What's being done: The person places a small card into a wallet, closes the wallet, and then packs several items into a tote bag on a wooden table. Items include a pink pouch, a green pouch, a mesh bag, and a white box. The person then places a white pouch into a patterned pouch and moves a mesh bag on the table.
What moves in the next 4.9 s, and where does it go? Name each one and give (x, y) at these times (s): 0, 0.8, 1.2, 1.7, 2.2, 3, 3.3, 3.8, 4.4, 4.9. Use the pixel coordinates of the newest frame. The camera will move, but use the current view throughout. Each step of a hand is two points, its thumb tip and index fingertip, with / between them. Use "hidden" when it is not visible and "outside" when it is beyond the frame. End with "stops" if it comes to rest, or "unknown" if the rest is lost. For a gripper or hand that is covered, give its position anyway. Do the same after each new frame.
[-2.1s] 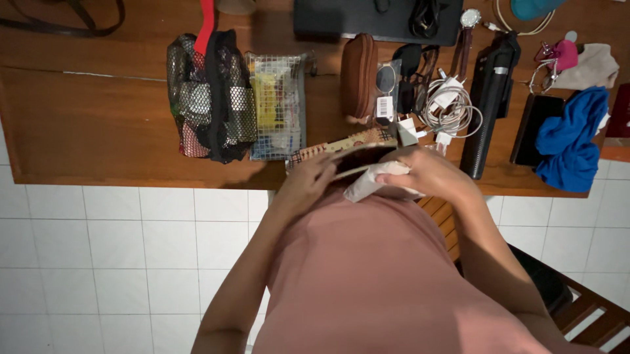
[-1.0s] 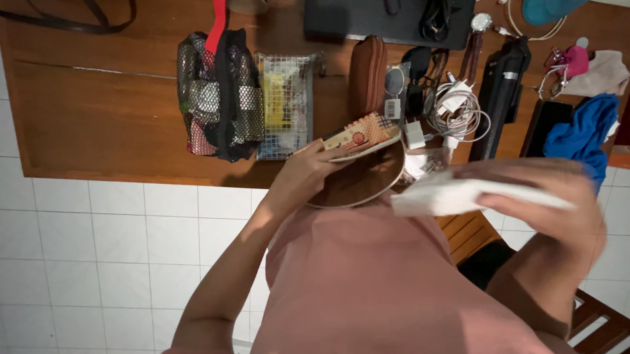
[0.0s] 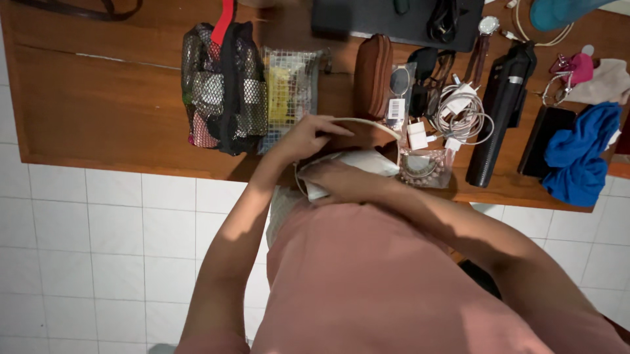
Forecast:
patterned pouch: (349, 155) (357, 165) (359, 165) (358, 163) (356, 159) (355, 154) (355, 156) (357, 163) (353, 164) (351, 166)
black mesh bag: (224, 88) (224, 88) (224, 88) (224, 88) (224, 88) (224, 88) (224, 88) (224, 88) (217, 79) (156, 30)
left hand: (325, 140)/(350, 131) (329, 186)/(326, 151) (331, 177)/(335, 144) (329, 180)/(338, 157) (329, 175)/(322, 138) (328, 176)/(323, 134) (330, 174)/(323, 136) (282, 122)/(268, 103) (256, 113)/(206, 98) (206, 67)/(146, 44)
right hand: (315, 203)/(301, 176) (389, 191)/(371, 174) (393, 169)/(399, 140) (395, 154)/(381, 130) (390, 144)/(386, 131) (388, 136)/(395, 122) (389, 143)/(386, 139) (386, 174)/(382, 148) (398, 173)/(391, 152) (411, 154)/(394, 152)

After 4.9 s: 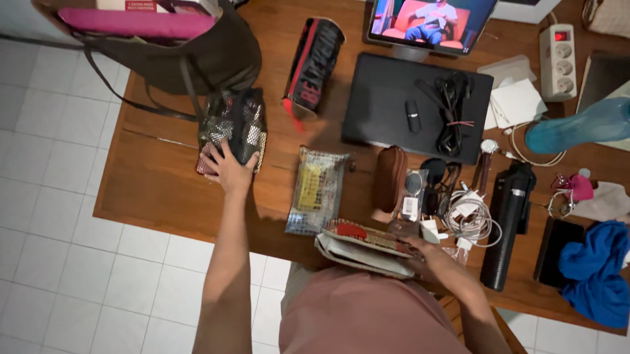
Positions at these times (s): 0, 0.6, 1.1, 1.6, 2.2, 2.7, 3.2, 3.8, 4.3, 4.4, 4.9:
black mesh bag: (232, 130) (229, 136) (229, 136) (229, 134) (248, 113) (281, 69) (293, 59) (287, 113) stops
clear grid zip pouch with yellow contents: (317, 191) (317, 191) (317, 191) (317, 191) (317, 191) (317, 191) (317, 191) (315, 191) (295, 180) (280, 158) (296, 41)
black pencil case with red lettering: (314, 67) (318, 66) (336, 69) (331, 69) stops
left hand: (260, 156)/(222, 138) (324, 114)/(295, 74) (336, 112)/(311, 81) (234, 139)/(229, 137) (227, 102)/(227, 101) (251, 41)/(250, 43) (287, 35)/(287, 35) (308, 182)/(290, 170) (296, 180)/(283, 167) (279, 159)/(267, 144) (292, 37)/(281, 24)
right hand: (423, 244)/(408, 241) (399, 258)/(393, 239) (398, 263)/(392, 236) (398, 261)/(392, 234) (398, 261)/(393, 233) (398, 259)/(393, 232) (398, 259)/(394, 232) (400, 259)/(392, 238) (401, 249)/(392, 245) (401, 250)/(392, 244) (402, 254)/(387, 241)

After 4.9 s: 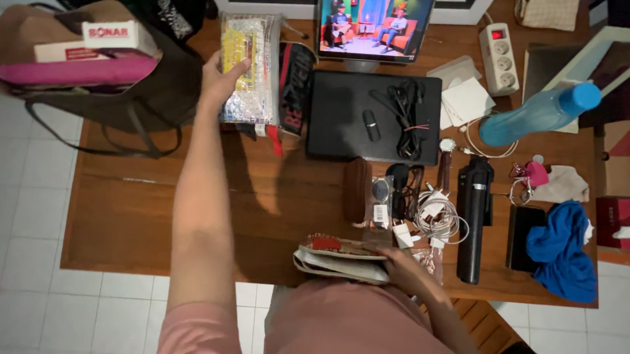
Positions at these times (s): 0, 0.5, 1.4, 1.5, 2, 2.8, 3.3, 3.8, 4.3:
patterned pouch: (342, 258) (344, 253) (327, 251) (328, 253) (326, 252) (330, 256) (327, 251) stops
white pouch: (341, 265) (343, 262) (326, 256) (327, 256) (331, 253) (336, 264) (329, 261) stops
clear grid zip pouch with yellow contents: (250, 69) (259, 71) (264, 123) stops
left hand: (247, 64)/(236, 52) (269, 86)/(239, 62) (315, 259)/(286, 226) (314, 258)/(289, 231) (313, 261)/(318, 245) (301, 281)/(315, 261) (292, 273)/(299, 249) (286, 271)/(296, 249) (300, 277)/(306, 252)
right hand: (386, 261)/(371, 249) (388, 260)/(372, 244) (371, 248)/(360, 236) (368, 246)/(361, 236) (366, 244)/(362, 236) (371, 250)/(363, 237) (367, 258)/(365, 238) (365, 220)/(379, 222) (368, 200)/(373, 199)

